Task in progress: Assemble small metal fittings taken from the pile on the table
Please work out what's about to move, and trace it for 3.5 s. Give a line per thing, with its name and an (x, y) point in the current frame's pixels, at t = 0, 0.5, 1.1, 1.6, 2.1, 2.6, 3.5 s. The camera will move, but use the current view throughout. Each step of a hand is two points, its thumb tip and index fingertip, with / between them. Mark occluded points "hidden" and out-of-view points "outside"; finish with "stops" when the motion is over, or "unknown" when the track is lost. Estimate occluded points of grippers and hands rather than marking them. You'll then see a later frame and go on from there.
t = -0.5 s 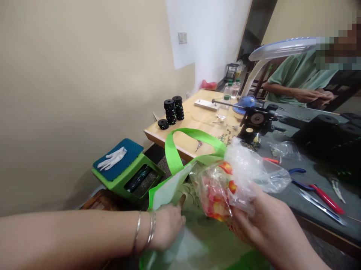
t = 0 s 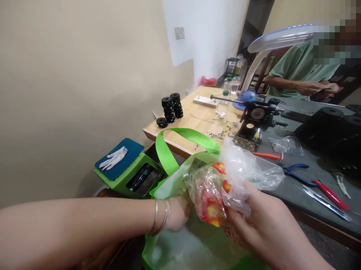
crumpled clear plastic bags with red and yellow print: (231, 184) (239, 186) (235, 186) (236, 184) (241, 178) (238, 177) (252, 170)
small flat zip bag of metal parts: hidden (189, 238) (183, 240) (180, 218) (177, 195) (171, 192) (212, 202)
right hand: (236, 205)/(237, 204) (238, 210)/(241, 209) (236, 213)/(239, 211) (235, 210)/(240, 204) (239, 199)/(243, 195) (237, 204)/(239, 190) (240, 194)/(243, 195)

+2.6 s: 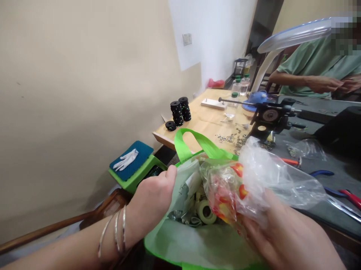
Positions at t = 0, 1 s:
green tote bag: (195, 214) (202, 227)
crumpled clear plastic bags with red and yellow print: (251, 184) (266, 177)
small flat zip bag of metal parts: (180, 197) (223, 209)
left hand: (168, 178)/(171, 183) (229, 195)/(226, 199)
right hand: (251, 213)/(252, 198) (254, 203)/(257, 204)

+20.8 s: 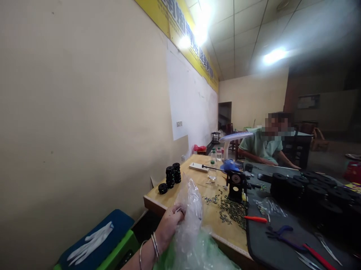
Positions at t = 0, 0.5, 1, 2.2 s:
crumpled clear plastic bags with red and yellow print: (189, 221) (210, 231) (210, 242) (219, 240)
left hand: (187, 217)/(190, 212) (202, 228)/(205, 226) (206, 236)/(203, 233) (208, 238)/(206, 232)

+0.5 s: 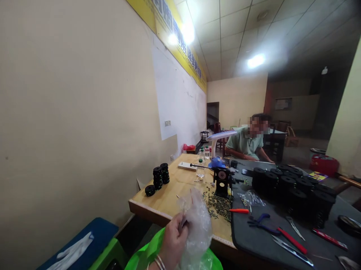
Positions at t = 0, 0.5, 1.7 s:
crumpled clear plastic bags with red and yellow print: (196, 227) (196, 237) (204, 235)
left hand: (189, 225)/(191, 223) (192, 233)/(190, 230) (194, 234)/(193, 228)

